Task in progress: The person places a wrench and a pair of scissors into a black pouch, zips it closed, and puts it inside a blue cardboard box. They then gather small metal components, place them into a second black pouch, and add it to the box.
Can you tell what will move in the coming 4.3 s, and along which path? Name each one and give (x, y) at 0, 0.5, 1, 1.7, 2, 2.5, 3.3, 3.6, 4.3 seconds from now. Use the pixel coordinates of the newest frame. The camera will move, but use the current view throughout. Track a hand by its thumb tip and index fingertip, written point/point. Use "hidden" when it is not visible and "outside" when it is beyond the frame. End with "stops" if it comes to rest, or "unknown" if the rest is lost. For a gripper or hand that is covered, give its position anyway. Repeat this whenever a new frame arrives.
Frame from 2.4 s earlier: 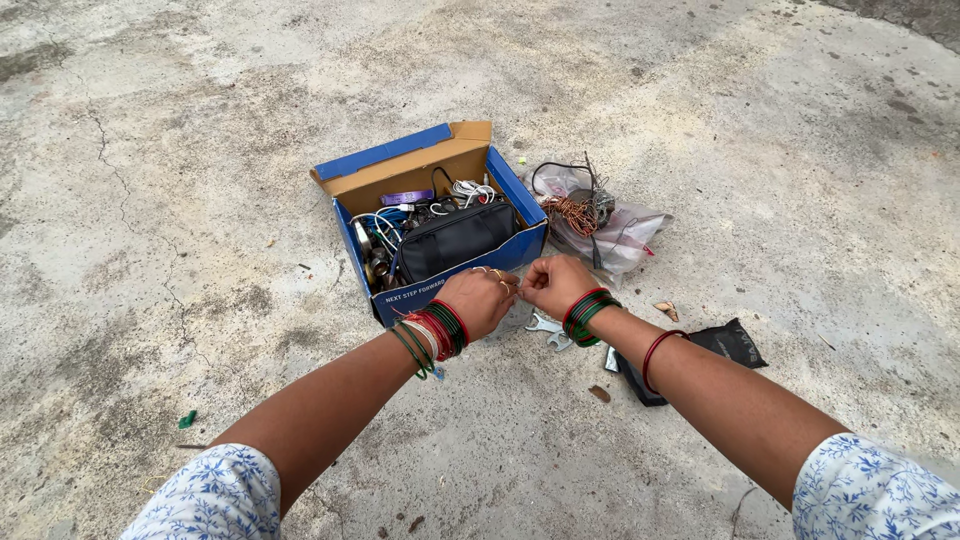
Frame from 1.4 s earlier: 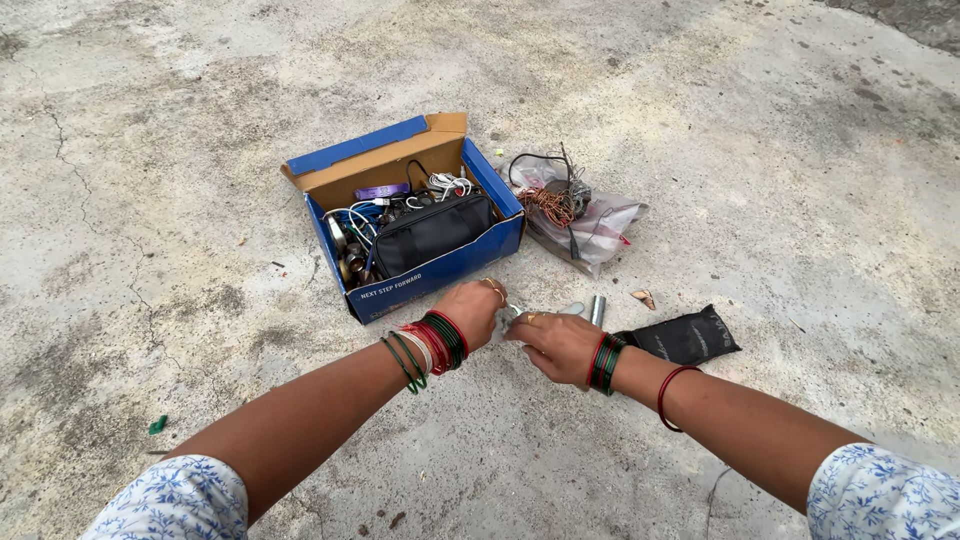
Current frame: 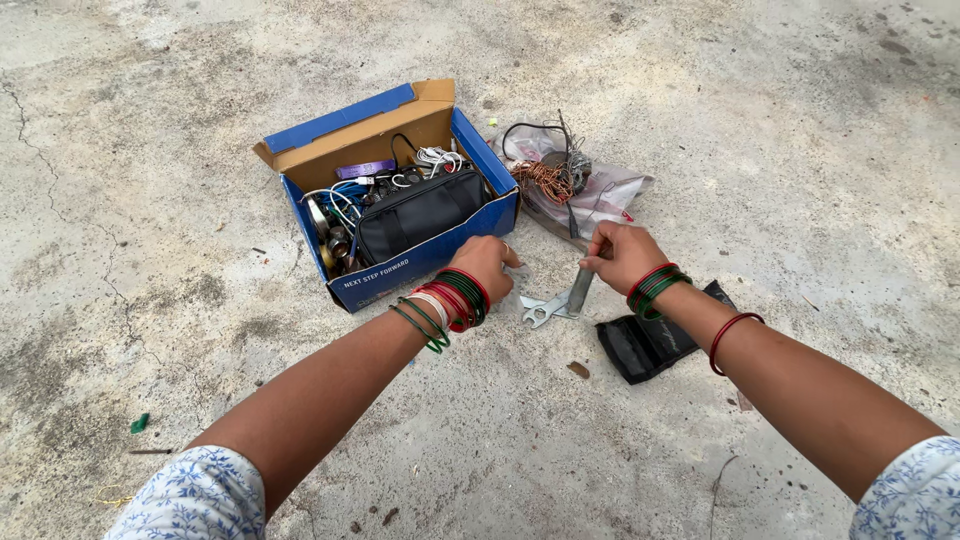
small clear plastic bag: (507, 291) (493, 294) (495, 298) (496, 310) (520, 324) (469, 296) (475, 300) (473, 299) (467, 298)
metal tube socket spanner: (581, 285) (520, 275) hidden hidden hidden hidden hidden hidden hidden
flat silver wrench: (549, 309) (549, 309) (549, 309) (550, 317) (538, 320) (532, 299) (581, 291) (568, 317) (555, 318)
left hand: (500, 280)/(517, 266) (491, 271)/(499, 253) (490, 275)/(501, 261) (495, 301)/(504, 284) (516, 323)/(523, 307) (515, 329)/(525, 313) (516, 349)/(521, 339) (513, 350)/(523, 337) (533, 317)/(520, 301)
right hand: (584, 265)/(597, 260) (541, 232)/(554, 231) (525, 270)/(517, 266) (572, 296)/(570, 293) (551, 327)/(539, 311) (558, 312)/(553, 300) (608, 267)/(610, 271) (592, 296)/(599, 297) (567, 311)/(576, 301)

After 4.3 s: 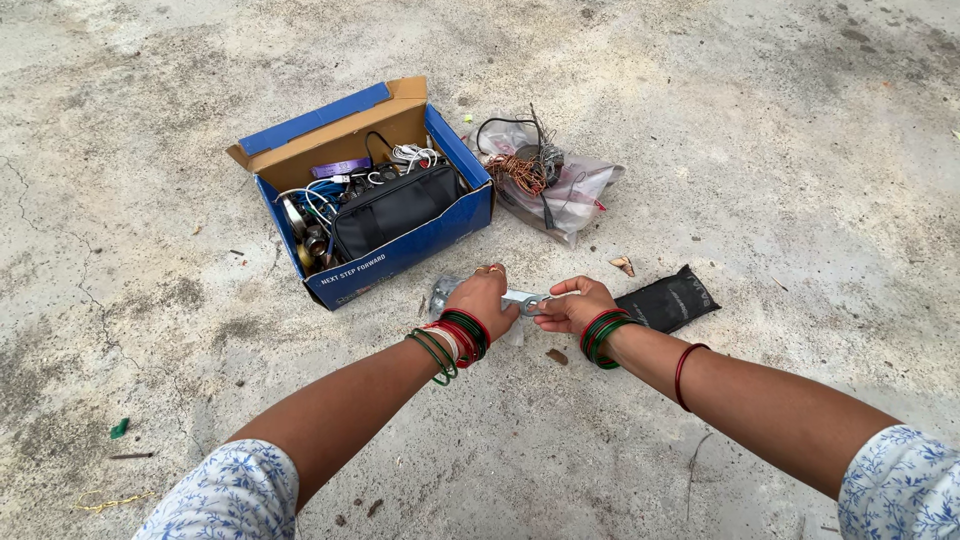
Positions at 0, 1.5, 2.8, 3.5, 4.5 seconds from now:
small clear plastic bag: (446, 293) (433, 293) (491, 319) (443, 294) (443, 297)
flat silver ring wrench: (516, 297) (516, 297) (513, 301) (556, 285) (543, 307)
left hand: (512, 309)/(498, 294) (445, 251)/(434, 262) (485, 264)/(489, 267) (530, 310)/(522, 309) (504, 310)/(507, 299)
right hand: (545, 302)/(554, 291) (526, 260)/(527, 262) (507, 304)/(507, 275) (578, 268)/(575, 266) (576, 300)/(564, 298)

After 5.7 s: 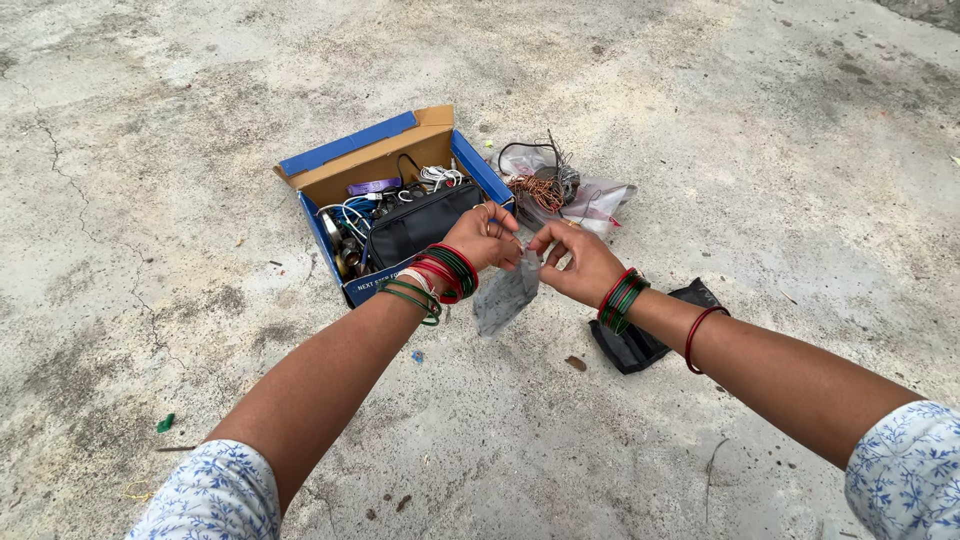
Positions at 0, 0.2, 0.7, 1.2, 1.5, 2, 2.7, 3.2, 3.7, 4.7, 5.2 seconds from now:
small clear plastic bag: (507, 291) (516, 288) (529, 270) (543, 279) (564, 271) (576, 299) (647, 286) (700, 310) (703, 291) (702, 296) (682, 300)
flat black tool pouch: (651, 333) (651, 333) (651, 333) (651, 333) (651, 333) (651, 333) (651, 333) (652, 304) (652, 269) (625, 282) (600, 270)
left hand: (517, 252)/(513, 229) (513, 249)/(506, 226) (508, 263)/(517, 237) (549, 273)/(534, 271) (561, 272)/(558, 258) (576, 262)/(566, 258) (615, 265)/(598, 242) (614, 325)/(642, 302) (637, 285)/(627, 278) (629, 297)/(617, 295) (624, 290)/(613, 288)
right hand: (541, 270)/(536, 249) (532, 288)/(527, 257) (546, 230)/(551, 227) (575, 241)/(577, 228) (588, 233)/(581, 238) (589, 281)/(588, 272) (670, 269)/(671, 261) (742, 297)/(744, 304) (747, 274)/(740, 280) (749, 274)/(748, 279) (717, 291)/(722, 291)

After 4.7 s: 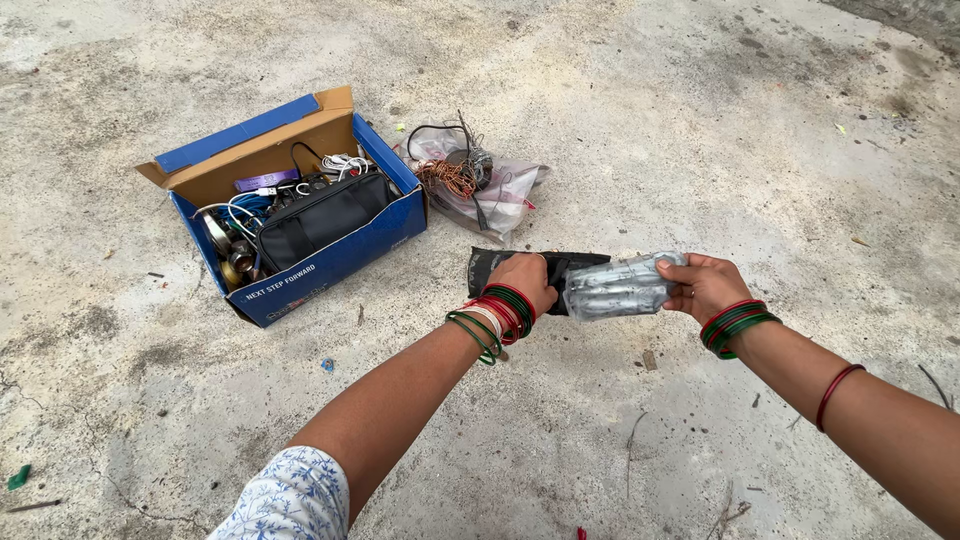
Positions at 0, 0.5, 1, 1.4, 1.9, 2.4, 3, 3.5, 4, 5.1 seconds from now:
small clear plastic bag: (618, 287) (597, 294) (583, 318) (580, 303) (567, 288) (574, 265) (507, 220) (470, 204) (455, 248) hidden
flat black tool pouch: (537, 280) (513, 269) (490, 306) (490, 302) (484, 281) (495, 268) (493, 284) (453, 250) (437, 278) (426, 273)
left hand: (548, 293)/(536, 291) (543, 285)/(533, 283) (542, 313)/(527, 316) (546, 306)/(534, 307) (534, 283)/(523, 286) (534, 263)/(524, 269) (494, 239)/(488, 255) (442, 213)/(443, 225) (440, 260)/(428, 255) (433, 236)/(432, 220)
right hand: (660, 263)/(660, 268) (628, 283)/(634, 283) (612, 304)/(618, 309) (614, 283)/(617, 285) (590, 274)/(599, 275) (582, 258)/(583, 253) (528, 199)/(517, 205) (498, 173)/(485, 170) (452, 225)/(438, 224) (445, 235)/(453, 211)

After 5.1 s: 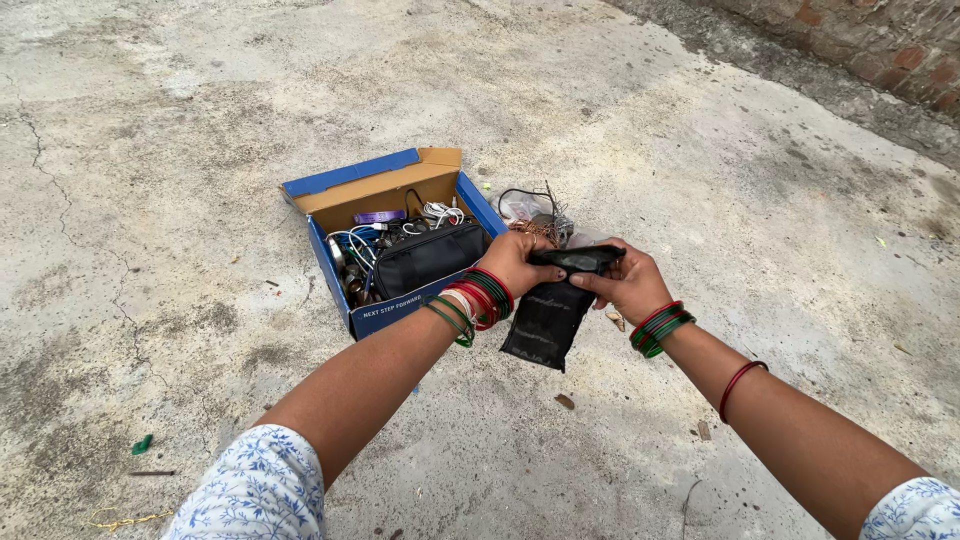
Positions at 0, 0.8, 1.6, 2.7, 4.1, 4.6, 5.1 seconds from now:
flat black tool pouch: (552, 309) (532, 337) (534, 336) (498, 325) (447, 334) (447, 328) (447, 339)
left hand: (560, 278)/(559, 265) (509, 301)/(524, 298) (530, 306)/(516, 287) (497, 295)/(487, 292) (452, 326)/(455, 309) (437, 321)/(438, 290) (462, 294)/(449, 307)
right hand: (578, 279)/(584, 260) (580, 302)/(566, 298) (588, 288)/(570, 279) (528, 290)/(521, 285) (483, 296)/(480, 313) (481, 305)/(497, 303) (477, 306)/(487, 309)

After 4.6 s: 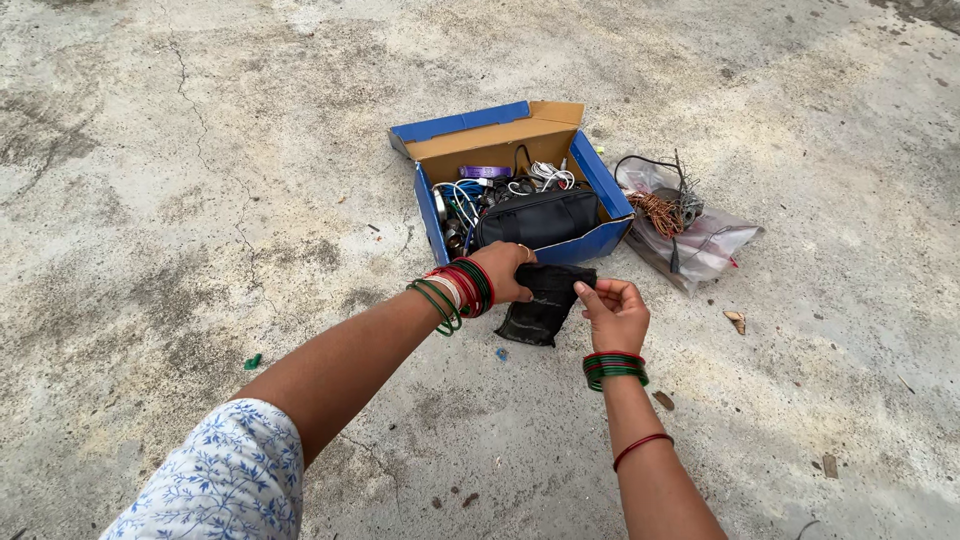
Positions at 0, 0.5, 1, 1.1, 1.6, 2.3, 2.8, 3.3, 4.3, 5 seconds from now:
flat black tool pouch: (542, 305) (541, 317) (542, 319) (539, 323) (545, 303) (508, 202) (475, 152) (474, 156) (510, 157) (510, 157)
blue cardboard box: (519, 204) (519, 204) (519, 204) (519, 204) (519, 204) (519, 204) (508, 185) (501, 187) (506, 191) (528, 196)
left hand: (531, 296)/(534, 263) (561, 271)/(544, 282) (547, 313)/(531, 290) (541, 310)/(528, 293) (529, 286)/(553, 278) (473, 207)/(451, 180) (492, 193)/(473, 161) (487, 194)/(459, 167) (516, 258)/(488, 187) (445, 217)/(433, 178)
right hand: (579, 285)/(596, 284) (575, 285)/(585, 289) (559, 297)/(564, 285) (554, 298)/(561, 298) (636, 285)/(613, 278) (552, 194)/(564, 179) (503, 185)/(507, 160) (502, 190)/(503, 163) (543, 236)/(522, 192) (551, 234)/(544, 206)

